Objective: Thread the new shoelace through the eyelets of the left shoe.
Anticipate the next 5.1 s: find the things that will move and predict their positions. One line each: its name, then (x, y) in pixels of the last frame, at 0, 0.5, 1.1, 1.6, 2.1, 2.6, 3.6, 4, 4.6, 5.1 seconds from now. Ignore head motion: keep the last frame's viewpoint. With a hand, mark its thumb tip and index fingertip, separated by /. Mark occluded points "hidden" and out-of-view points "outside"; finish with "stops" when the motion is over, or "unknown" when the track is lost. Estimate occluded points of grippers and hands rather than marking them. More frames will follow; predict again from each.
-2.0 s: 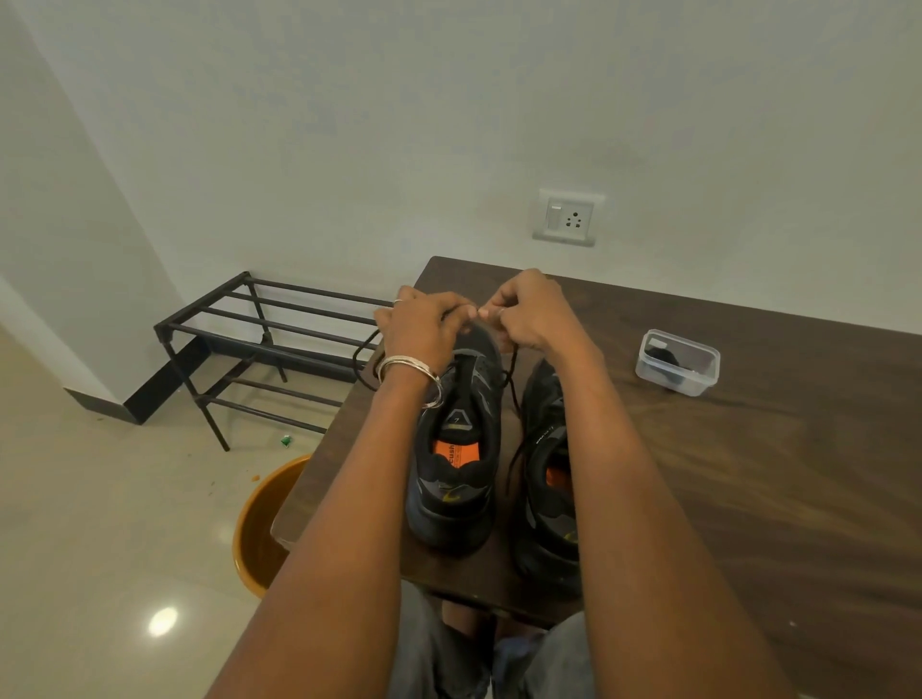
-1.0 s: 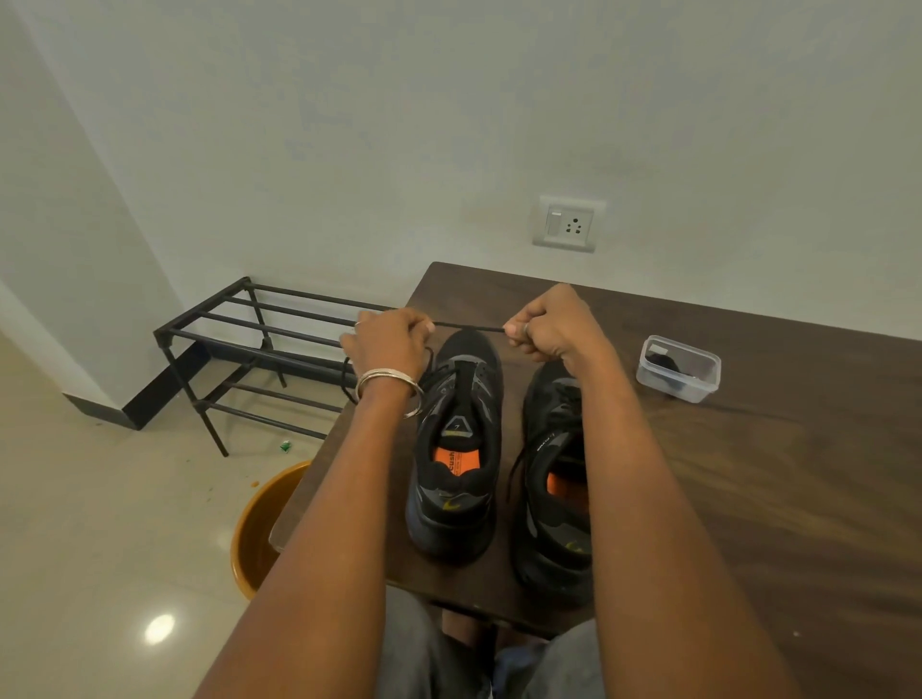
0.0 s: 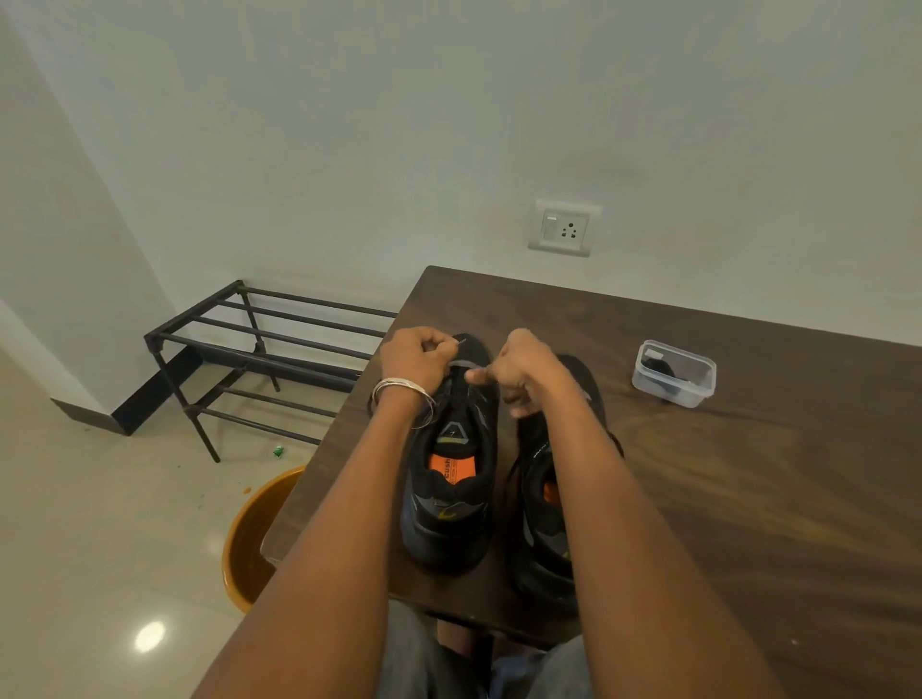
black shoelace: (455, 346) (380, 396) (382, 402) (383, 403) (385, 400) (375, 389) (478, 345) (475, 344) (480, 260) (445, 236)
left hand: (453, 342)/(455, 348) (466, 372)/(468, 382) (466, 373)/(469, 379) (460, 374)/(469, 384) (463, 367)/(467, 379) (442, 359)/(439, 332) (480, 326)/(490, 336) (475, 314)/(481, 321) (473, 208)/(483, 219) (385, 157)/(388, 157)
right hand: (469, 375)/(494, 374) (481, 386)/(481, 397) (471, 394)/(475, 388) (468, 393)/(480, 381) (484, 364)/(485, 372) (501, 350)/(498, 364) (486, 314)/(476, 313) (498, 312)/(487, 304) (436, 395)/(474, 389) (462, 348)/(448, 341)

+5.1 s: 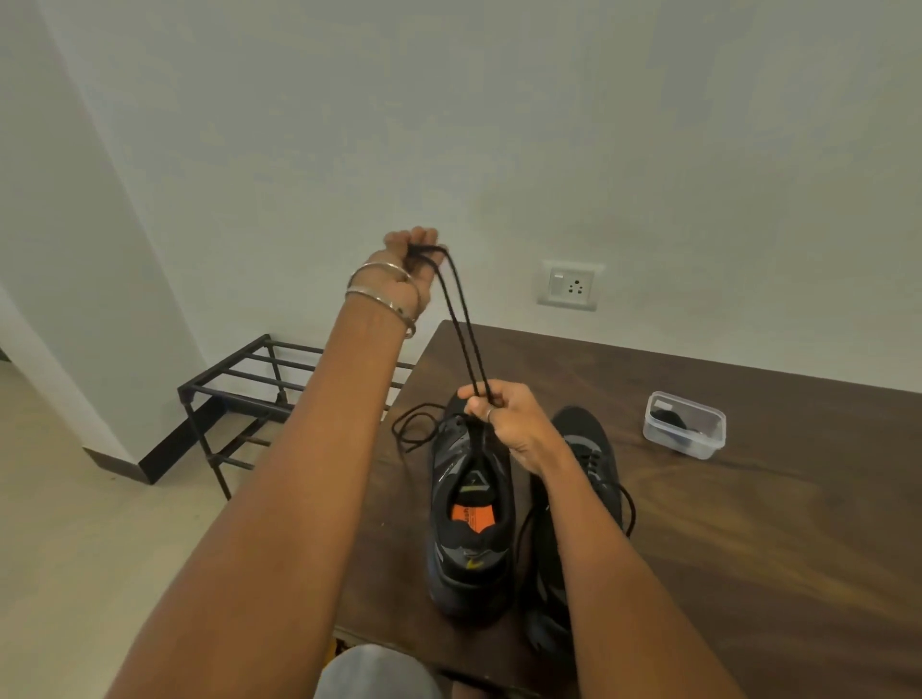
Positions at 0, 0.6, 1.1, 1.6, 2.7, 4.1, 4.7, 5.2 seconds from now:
black shoelace: (458, 303) (449, 386) (452, 368) (472, 365) (439, 328) (500, 364) (498, 366) (486, 412)
left hand: (406, 237)/(409, 238) (401, 372)/(401, 381) (482, 400)/(488, 407) (490, 370)/(488, 375) (378, 300)/(393, 296) (446, 348)/(454, 361) (458, 369)/(464, 368) (462, 386)/(461, 370)
right hand: (474, 403)/(461, 396) (481, 388)/(477, 394) (471, 375)/(470, 368) (450, 454)/(480, 437) (480, 344)/(486, 354) (570, 370)/(578, 363) (541, 365)/(534, 369) (472, 395)/(470, 378)

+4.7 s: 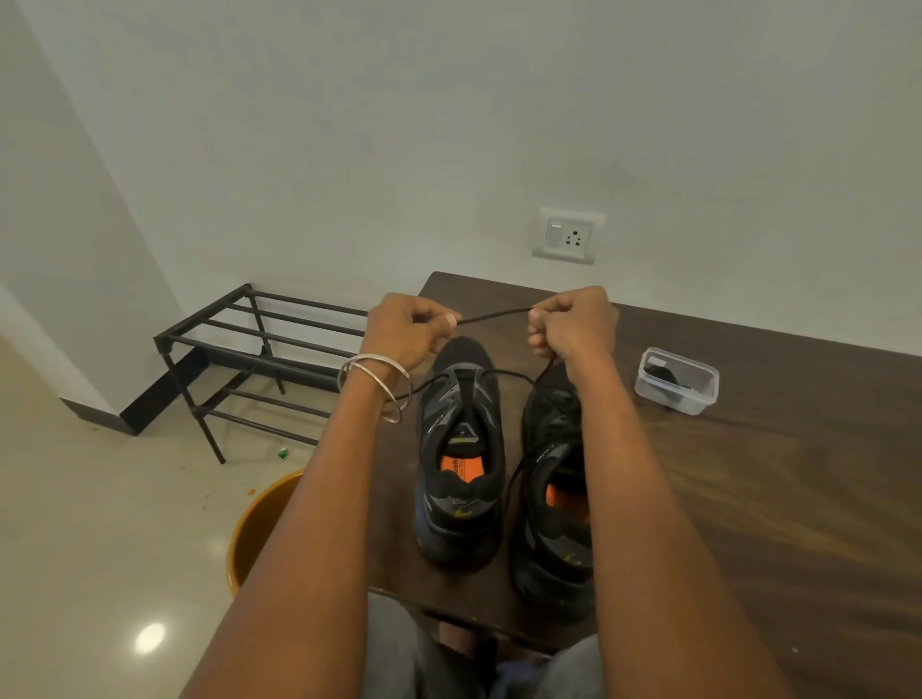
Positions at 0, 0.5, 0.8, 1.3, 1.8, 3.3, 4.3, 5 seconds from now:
black shoelace: (493, 314) (479, 362) (481, 333) (457, 354) (463, 379) (452, 373) (448, 376) (442, 349)
left hand: (450, 316)/(457, 316) (454, 334)/(453, 319) (441, 337)/(449, 333) (452, 339)/(443, 335) (468, 385)/(443, 389) (447, 385)/(442, 389) (440, 371)/(441, 382) (402, 297)/(408, 299)
right hand: (537, 315)/(531, 318) (464, 343)/(463, 326) (516, 332)/(517, 337) (462, 356)/(459, 346) (468, 374)/(468, 381) (465, 378)/(463, 386) (447, 388)/(454, 383) (458, 398)/(477, 414)

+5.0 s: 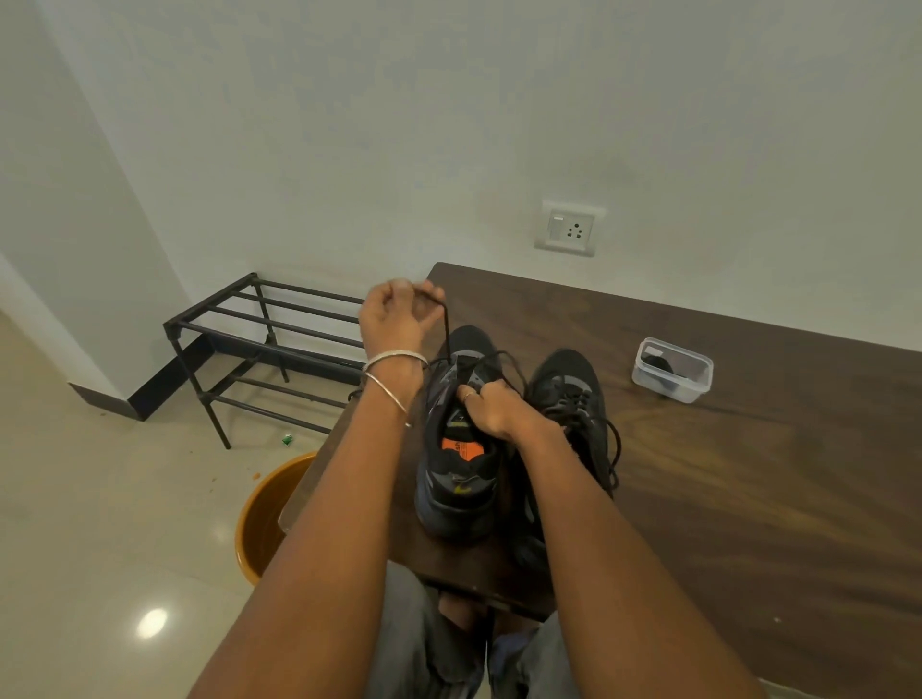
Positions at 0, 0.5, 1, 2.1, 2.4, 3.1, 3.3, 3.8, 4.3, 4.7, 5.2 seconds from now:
black shoelace: (447, 334) (445, 367) (429, 354) (441, 348) (448, 361) (431, 368) (430, 368) (442, 364) (453, 319) (449, 314) (472, 321)
left hand: (409, 284)/(415, 286) (435, 368)/(431, 381) (407, 308)/(419, 306) (440, 346)/(439, 355) (436, 354)/(429, 373) (420, 371)/(395, 388) (416, 379)/(397, 388) (428, 370)/(423, 373) (429, 269)/(444, 275) (410, 296)/(418, 293) (468, 309)/(485, 319)
right hand: (461, 382)/(479, 399) (463, 383)/(483, 397) (460, 385)/(491, 389) (460, 385)/(468, 398) (462, 386)/(470, 397) (466, 379)/(483, 388) (484, 369)/(497, 369) (479, 357)/(486, 356) (467, 314)/(456, 329) (489, 315)/(485, 331) (484, 316)/(491, 321)

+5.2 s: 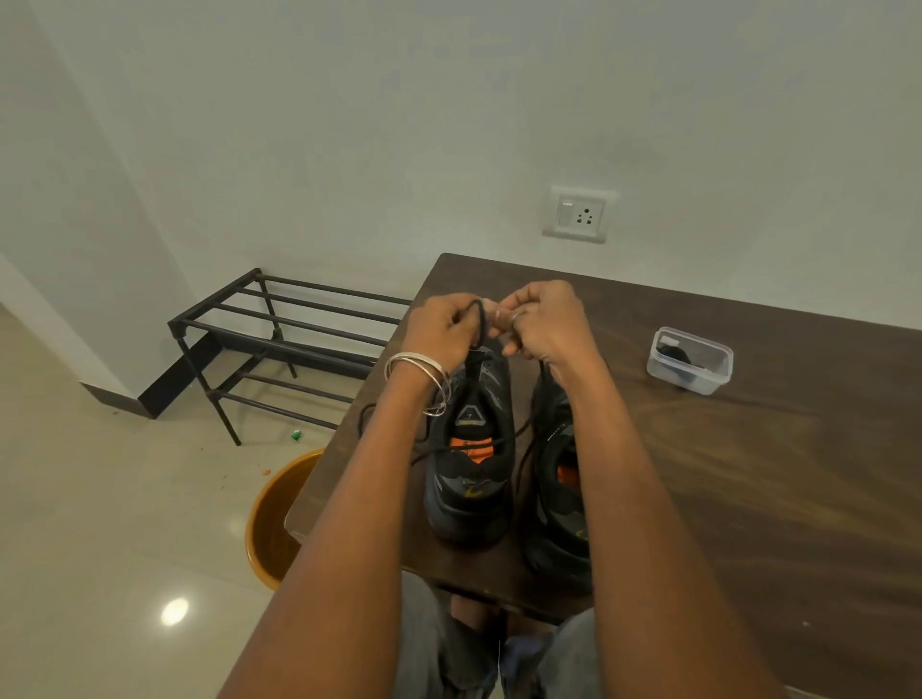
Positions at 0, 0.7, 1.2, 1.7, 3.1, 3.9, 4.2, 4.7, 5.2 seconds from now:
black shoelace: (480, 314) (480, 340) (470, 314) (478, 318) (383, 389) (382, 413) stops
left hand: (475, 301)/(493, 312) (394, 349)/(421, 339) (443, 309)/(445, 314) (454, 319)/(463, 316) (476, 355)/(477, 356) (479, 367)/(480, 367) stops
right hand: (492, 309)/(499, 314) (544, 322)/(529, 320) (499, 326)/(503, 327) (482, 340)/(478, 301) (468, 385)/(497, 373) (491, 395)/(489, 395) (491, 396)/(490, 395) (493, 397)/(488, 395) (486, 395)/(487, 397)

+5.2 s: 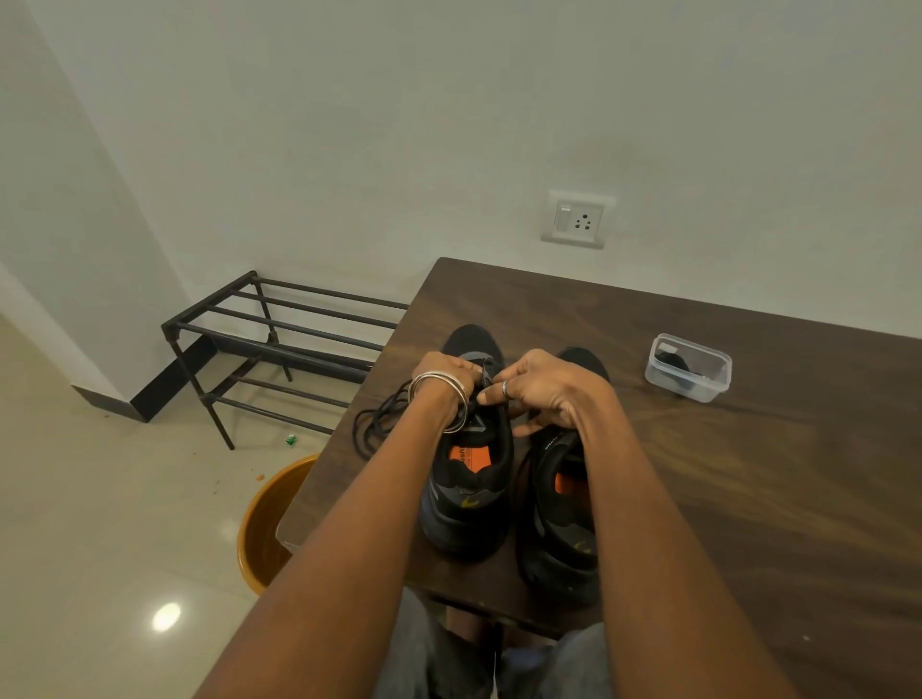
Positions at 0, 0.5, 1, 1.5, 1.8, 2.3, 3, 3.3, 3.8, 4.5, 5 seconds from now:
black shoelace: (376, 421) (377, 420) (382, 420) (384, 422) (375, 424) (518, 335) (492, 356) (538, 302) (501, 368) (523, 326) (499, 354)
left hand: (476, 374)/(476, 374) (475, 372)/(471, 372) (474, 365)/(466, 370) (474, 363)/(471, 370) (472, 367)/(474, 370) (493, 393)/(447, 381) (489, 397)/(429, 369) (489, 399)/(428, 376) (490, 394)/(426, 353) (495, 394)/(452, 373) (488, 410)/(469, 379)
right hand: (482, 402)/(483, 404) (497, 367)/(493, 372) (512, 379)/(501, 381) (491, 362)/(492, 368) (508, 352)/(510, 369) (561, 286)/(544, 289) (508, 351)/(504, 366) (591, 230)/(583, 231) (496, 372)/(518, 379) (529, 326)/(567, 333) (495, 321)/(495, 335)

